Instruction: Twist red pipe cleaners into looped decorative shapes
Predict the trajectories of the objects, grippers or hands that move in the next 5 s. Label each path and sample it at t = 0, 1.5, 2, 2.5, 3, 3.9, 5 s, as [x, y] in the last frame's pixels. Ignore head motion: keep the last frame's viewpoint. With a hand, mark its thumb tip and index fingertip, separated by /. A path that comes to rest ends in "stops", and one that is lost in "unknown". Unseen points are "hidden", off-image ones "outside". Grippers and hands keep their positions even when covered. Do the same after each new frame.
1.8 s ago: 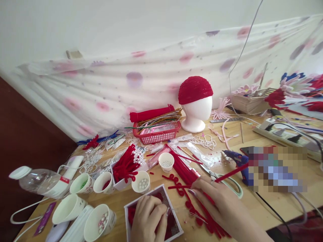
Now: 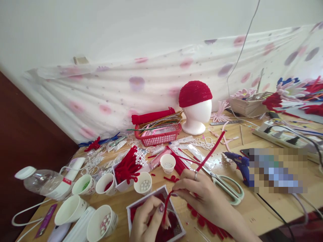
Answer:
red pipe cleaner: [199, 168] [194, 200] [202, 177] [201, 213] [172, 194] [171, 198] hidden
thin metal wire tool: [198, 231] [191, 217] [184, 210] [178, 204] outside [186, 216] hidden
left hand: [164, 199]/[165, 217] [143, 191]/[144, 196] [167, 216]/[171, 230] [143, 201]/[147, 203] [151, 216]/[160, 228] [149, 200]/[148, 198] unknown
right hand: [175, 186]/[173, 190] [169, 223]/[162, 222] [184, 192]/[175, 193] outside [180, 184]/[174, 190] unknown

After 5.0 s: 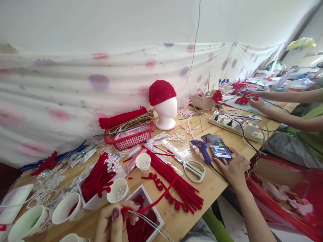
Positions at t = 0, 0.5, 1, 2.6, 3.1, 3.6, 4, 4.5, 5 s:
red pipe cleaner: hidden hidden [167, 203] hidden [166, 190] [178, 217] [166, 214] [153, 217] [155, 199]
thin metal wire tool: hidden hidden [140, 233] hidden hidden [197, 240] [191, 240] [166, 206] [180, 227]
right hand: [216, 156]/[228, 148] [215, 156]/[229, 148] [217, 156]/[229, 149] [228, 158]/[231, 160] unknown

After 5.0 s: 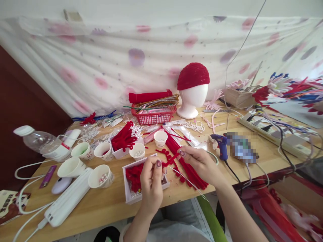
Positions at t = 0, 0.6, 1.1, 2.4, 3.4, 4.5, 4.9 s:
red pipe cleaner: [171, 161] [159, 173] [166, 164] [165, 173] [174, 171] [169, 164] [170, 164]
thin metal wire tool: [189, 183] [186, 184] [184, 185] [177, 178] [190, 167] [198, 178] [198, 180]
left hand: [159, 161]/[164, 168] [153, 158]/[157, 161] [152, 162]/[159, 167] [154, 163]/[159, 169] [159, 174]/[169, 170] [161, 167]/[165, 165] [166, 165]/[161, 161]
right hand: [182, 153]/[183, 162] [164, 188]/[165, 200] [174, 156]/[177, 167] [168, 172]/[163, 176] [179, 163]/[182, 181] [176, 167]/[173, 175] [179, 168]/[172, 169]

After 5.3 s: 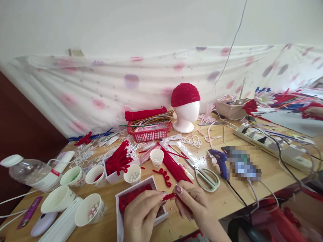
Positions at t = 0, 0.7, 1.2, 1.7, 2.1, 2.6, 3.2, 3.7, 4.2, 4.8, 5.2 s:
red pipe cleaner: [170, 196] [172, 188] [180, 199] [207, 211] [215, 194] [182, 197] [175, 201] [178, 207] [175, 209] [185, 217] [179, 215]
thin metal wire tool: hidden hidden hidden hidden [261, 218] [226, 221] [216, 239] [217, 237] [218, 235] [222, 220] [211, 212]
left hand: [161, 200]/[166, 197] [154, 198]/[162, 198] outside unknown
right hand: [175, 185]/[181, 208] [178, 182]/[184, 204] [185, 193]/[193, 217] [204, 203]/[212, 228] [223, 192]/[224, 215] [191, 198]/[184, 202] [183, 206]/[171, 203] [182, 192]/[192, 222] [186, 210]/[179, 217] [192, 211]/[201, 230] [187, 210]/[193, 226]

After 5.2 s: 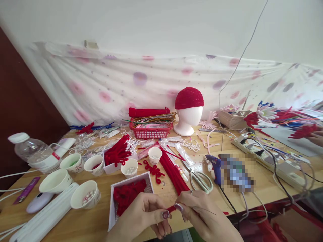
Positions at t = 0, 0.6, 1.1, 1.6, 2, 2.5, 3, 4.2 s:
red pipe cleaner: [172, 209] [168, 207] [166, 198] [167, 197] [166, 195] [167, 191] [165, 193] [162, 190]
thin metal wire tool: [202, 209] [192, 206] [195, 201] [192, 192] [191, 195] [188, 187] [187, 186] [184, 189]
left hand: [172, 212]/[168, 217] [158, 209]/[160, 222] [160, 195]/[162, 207] [157, 201]/[163, 205] [160, 196]/[162, 208] [159, 193]/[162, 194] [153, 197]/[160, 196] [156, 191]/[159, 187]
right hand: [180, 204]/[183, 220] [175, 200]/[182, 218] [174, 195]/[177, 212] [174, 189]/[181, 213] [172, 190]/[177, 210] [172, 183]/[175, 204] [171, 184]/[176, 209] [168, 184]/[171, 205]

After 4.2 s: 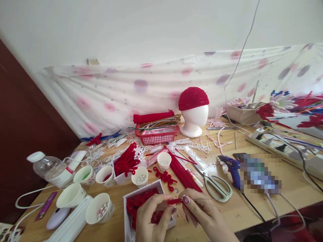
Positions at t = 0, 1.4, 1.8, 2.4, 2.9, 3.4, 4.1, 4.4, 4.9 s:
red pipe cleaner: [175, 201] [174, 211] [175, 207] [169, 199] [177, 208] [180, 210] [177, 197] [177, 198] [182, 207]
thin metal wire tool: [199, 199] hidden hidden [186, 192] hidden hidden hidden hidden hidden
left hand: [170, 202]/[172, 198] [169, 203]/[171, 215] [170, 201]/[172, 210] [165, 193]/[171, 202] [172, 200]/[172, 214] [177, 204]/[178, 215] [174, 192]/[172, 187] [172, 190]/[170, 188] [171, 197]/[170, 198]
right hand: [181, 195]/[188, 218] [180, 208]/[177, 218] [180, 201]/[180, 213] [177, 208]/[178, 221] [182, 218]/[193, 235] [188, 204]/[186, 215] [187, 198]/[184, 206] [186, 197]/[185, 205] [188, 205]/[189, 214]

